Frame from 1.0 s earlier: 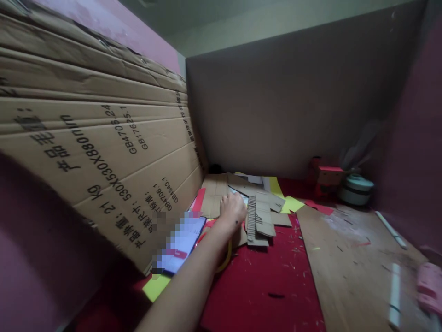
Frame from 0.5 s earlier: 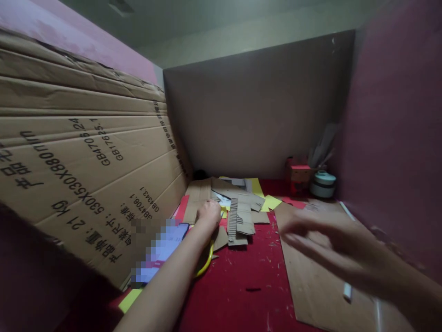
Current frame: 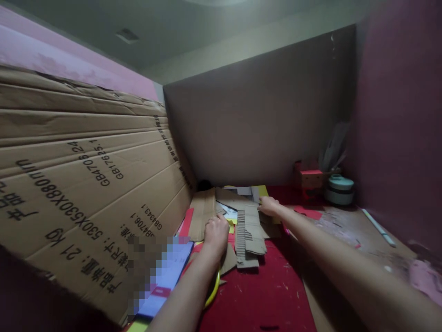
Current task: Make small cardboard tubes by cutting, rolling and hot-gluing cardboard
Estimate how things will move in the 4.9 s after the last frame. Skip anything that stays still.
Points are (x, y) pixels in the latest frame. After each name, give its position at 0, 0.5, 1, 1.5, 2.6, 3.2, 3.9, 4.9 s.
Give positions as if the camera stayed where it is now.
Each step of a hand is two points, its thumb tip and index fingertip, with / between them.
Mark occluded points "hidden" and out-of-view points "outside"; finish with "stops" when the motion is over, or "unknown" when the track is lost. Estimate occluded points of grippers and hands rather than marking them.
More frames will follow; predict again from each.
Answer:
long brown cardboard strip: (244, 203) (243, 195) (260, 183) (275, 216) (281, 223) (284, 225) (280, 234) (275, 210)
left hand: (227, 227)/(222, 220) (228, 228)/(223, 223) (250, 209)/(246, 204) (279, 227)/(280, 222) (287, 238)/(284, 232) (288, 239)/(287, 233) (282, 231)/(280, 225) (290, 236)/(293, 231)
right hand: (257, 204)/(259, 201) (255, 191)/(256, 190) (275, 197)/(276, 196) (316, 247)/(299, 210) (305, 276)/(287, 248) (305, 279)/(293, 262) (303, 306)/(289, 290) (302, 261)/(298, 261)

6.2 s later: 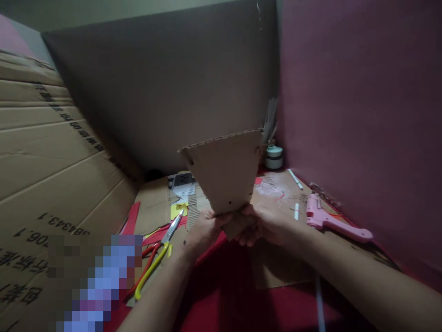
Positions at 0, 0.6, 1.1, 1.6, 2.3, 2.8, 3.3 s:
long brown cardboard strip: (228, 184) (252, 189) (278, 245) (239, 253) (240, 258) (234, 260) (230, 247)
left hand: (237, 217)/(244, 210) (233, 220)/(242, 215) (215, 203)/(220, 194) (221, 201)/(225, 203) (229, 204)/(232, 208) (227, 207)/(233, 205) (232, 215)/(237, 206)
right hand: (241, 210)/(235, 225) (248, 204)/(237, 213) (248, 202)/(240, 206) (241, 203)/(230, 193) (241, 206)/(232, 199) (237, 210)/(229, 199) (231, 194)/(232, 189)

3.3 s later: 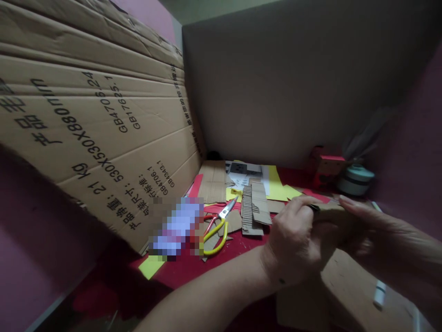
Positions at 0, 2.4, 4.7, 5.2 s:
long brown cardboard strip: (319, 254) hidden (297, 260) (300, 258)

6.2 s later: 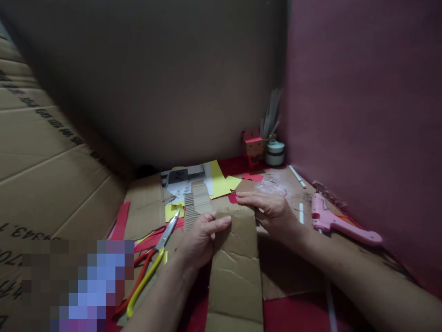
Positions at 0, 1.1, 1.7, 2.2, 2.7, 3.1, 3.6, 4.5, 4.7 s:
long brown cardboard strip: (235, 269) (228, 272) (239, 267) (286, 248) (274, 253) (243, 262) (237, 260) (210, 239) (195, 212)
left hand: (232, 221)/(240, 214) (229, 218)/(237, 219) (230, 210)/(234, 209) (230, 213)/(231, 199) (226, 209)/(234, 214) (231, 212)/(234, 206) (223, 210)/(226, 201) (231, 220)/(230, 213) (226, 218)/(227, 215)
right hand: (249, 207)/(236, 204) (249, 215)/(236, 213) (239, 213)/(255, 226) (254, 194)/(251, 197) (247, 202)/(249, 209) (241, 204)/(240, 208) (235, 210)/(235, 209) (229, 222)/(233, 211) (237, 205)/(235, 195)

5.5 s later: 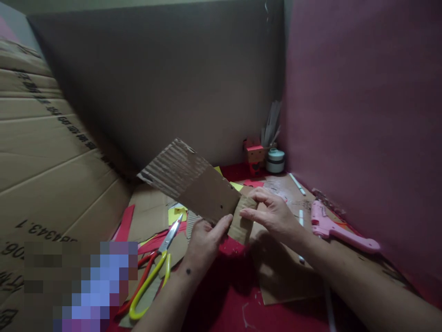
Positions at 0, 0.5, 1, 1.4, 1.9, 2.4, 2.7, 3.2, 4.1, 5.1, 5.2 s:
long brown cardboard strip: (206, 192) (223, 188) (232, 196) (231, 199) (225, 198) (227, 199) (228, 200) (229, 200) (227, 197) (232, 193) (232, 193)
left hand: (233, 215)/(230, 233) (236, 216)/(243, 219) (244, 244)/(253, 239) (238, 235)/(242, 246) (226, 225)/(238, 227) unknown
right hand: (241, 209)/(250, 212) (244, 212)/(247, 217) (246, 215)/(245, 213) (243, 213)/(240, 216) (251, 213)/(251, 202) (248, 217)/(248, 215) (251, 218)/(252, 222) (246, 221)/(251, 218) (245, 225)/(240, 219) (248, 225)/(238, 228) (249, 226)/(238, 228)

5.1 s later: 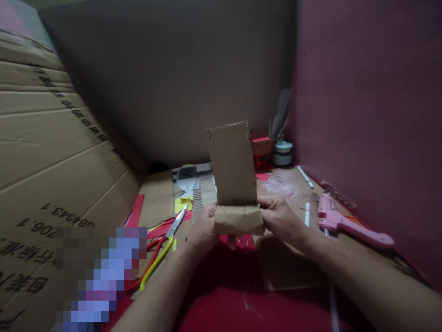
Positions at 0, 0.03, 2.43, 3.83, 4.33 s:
long brown cardboard strip: (235, 183) (235, 183) (228, 202) (231, 189) (231, 185)
left hand: (239, 221)/(245, 215) (239, 221)/(245, 213) (230, 217)/(235, 215) (235, 219)/(239, 211) (226, 213)/(232, 202)
right hand: (250, 215)/(240, 217) (251, 215)/(240, 217) (233, 237)/(236, 244) (256, 224)/(244, 223) (257, 213)/(245, 216)

